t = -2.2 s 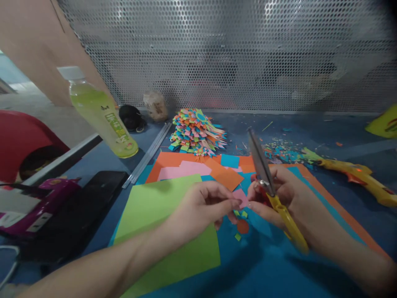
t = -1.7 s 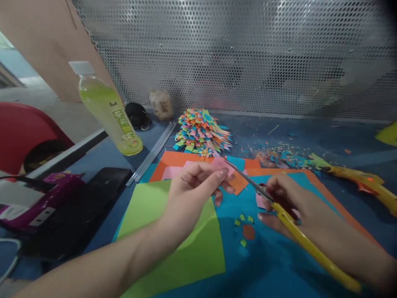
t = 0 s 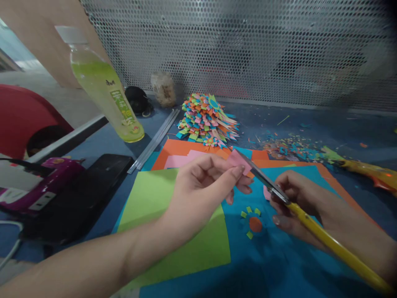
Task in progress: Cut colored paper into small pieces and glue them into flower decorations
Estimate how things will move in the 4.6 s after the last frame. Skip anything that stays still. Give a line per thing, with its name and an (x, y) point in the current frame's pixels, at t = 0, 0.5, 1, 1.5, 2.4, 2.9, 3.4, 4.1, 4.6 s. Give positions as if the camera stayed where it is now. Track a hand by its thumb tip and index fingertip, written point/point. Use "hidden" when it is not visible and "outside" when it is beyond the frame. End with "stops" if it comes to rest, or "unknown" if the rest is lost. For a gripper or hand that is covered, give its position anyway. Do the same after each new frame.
right hand: (264, 216)/(275, 206) (264, 220)/(281, 209) (264, 213)/(283, 208) (262, 210)/(284, 208) (264, 212)/(284, 210) (268, 213)/(280, 211) (265, 218)/(280, 213) (266, 218)/(279, 211) (266, 216)/(283, 211)

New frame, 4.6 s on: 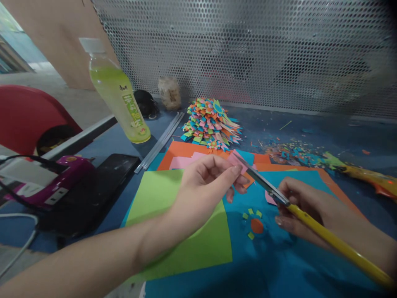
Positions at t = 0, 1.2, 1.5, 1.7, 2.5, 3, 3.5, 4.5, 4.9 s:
scissors with yellow and red handles: (287, 204) (278, 200) (277, 201) (278, 201) (282, 201) (293, 210) (291, 209) (322, 187) (310, 202)
small pink paper piece: (238, 162) (240, 166) (240, 167) (241, 167) (242, 165) (249, 172) (248, 173) (266, 214) (270, 214)
left hand: (245, 166)/(238, 176) (252, 168)/(240, 178) (251, 170)/(241, 178) (252, 169)/(242, 180) (248, 167)/(241, 176) (256, 177)/(254, 189) (252, 174)/(254, 183) (273, 224)/(266, 227) (274, 223)/(271, 221)
right hand: (268, 216)/(284, 213) (264, 209)/(282, 207) (265, 211)/(284, 209) (265, 212)/(285, 209) (265, 212)/(288, 209) (272, 227)/(288, 221) (269, 221)/(288, 216) (279, 210)/(291, 188) (271, 221)/(289, 194)

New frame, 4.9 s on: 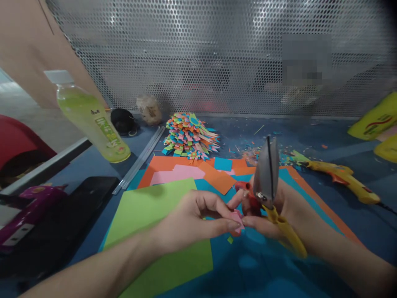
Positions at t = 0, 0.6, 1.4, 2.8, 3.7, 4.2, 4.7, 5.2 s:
scissors with yellow and red handles: (268, 204) (266, 190) (289, 134) (266, 188) (264, 183) (267, 193) (265, 189) (264, 192)
small pink paper piece: (238, 220) (236, 208) (228, 198) (235, 198) (217, 175) (235, 199) (236, 200) (236, 202)
left hand: (242, 228)/(238, 226) (238, 211)/(234, 214) (235, 201)/(228, 205) (232, 198)/(231, 202) (209, 170)/(210, 178) (227, 193)/(225, 199) (233, 199)/(231, 202) (232, 205)/(233, 209)
right hand: (239, 226)/(252, 199) (241, 206)/(254, 188) (284, 132)/(287, 131) (235, 202)/(252, 192) (243, 193)/(254, 182) (239, 207)/(250, 193) (235, 203)/(250, 189) (236, 208)/(249, 190)

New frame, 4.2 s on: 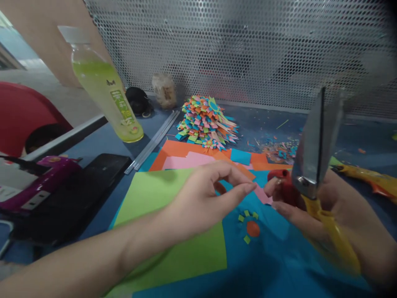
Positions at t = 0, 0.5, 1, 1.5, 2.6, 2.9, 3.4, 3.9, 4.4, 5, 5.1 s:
scissors with yellow and red handles: (309, 192) (305, 188) (301, 191) (297, 195) (300, 198) (301, 200) (304, 204) stops
small pink paper piece: (262, 194) (263, 195) (261, 198) (259, 202) (242, 159) (246, 162) (247, 164) stops
left hand: (253, 185)/(250, 193) (261, 194)/(255, 197) (257, 200)/(256, 204) (253, 202)/(251, 204) (236, 161)/(238, 166) (242, 164)/(243, 171) (243, 165)/(238, 177) (241, 166)/(235, 174) stops
right hand: (267, 204)/(280, 189) (263, 199)/(281, 185) (262, 204)/(279, 186) (259, 213)/(274, 189) (280, 206)/(290, 200) (280, 211)/(290, 204) (283, 214)/(292, 205) (289, 213)/(288, 203) (288, 211)/(292, 207) (285, 217)/(297, 210) (285, 217)/(299, 211)

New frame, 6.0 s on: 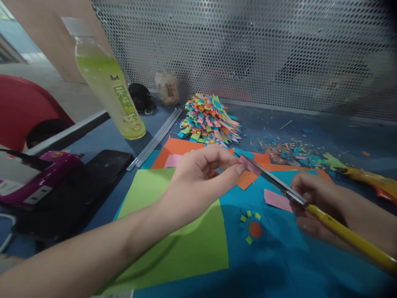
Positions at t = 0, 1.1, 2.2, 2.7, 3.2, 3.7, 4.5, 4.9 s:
scissors with yellow and red handles: (305, 204) (304, 205) (301, 202) (296, 202) (296, 200) (298, 203) stops
left hand: (247, 165)/(245, 174) (247, 165)/(245, 180) (251, 167)/(254, 177) (255, 168)/(254, 180) (248, 165)/(243, 178) (249, 170)/(242, 182) (242, 164)/(238, 178) (246, 165)/(243, 177)
right hand: (283, 214)/(300, 212) (284, 217)/(300, 214) (282, 215)/(297, 209) (276, 214)/(293, 207) (276, 212)/(290, 207) (278, 218)/(290, 208) (280, 213)/(294, 211) (280, 213)/(293, 211)

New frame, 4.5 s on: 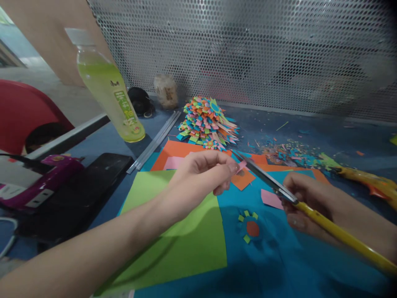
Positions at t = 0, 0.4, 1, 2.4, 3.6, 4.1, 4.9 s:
small pink paper piece: (241, 166) (242, 167) (240, 162) (236, 156) (240, 164) (239, 161) (236, 157)
left hand: (237, 166)/(234, 179) (241, 167)/(239, 178) (235, 159)/(233, 170) (240, 159)/(237, 163) (239, 168)/(234, 177) (238, 165)/(232, 172) (239, 160)/(232, 169)
right hand: (275, 213)/(289, 210) (275, 212)/(288, 210) (278, 214)/(291, 210) (274, 213)/(288, 211) (281, 215)/(285, 216) (279, 221)/(285, 214) (276, 214)/(289, 214)

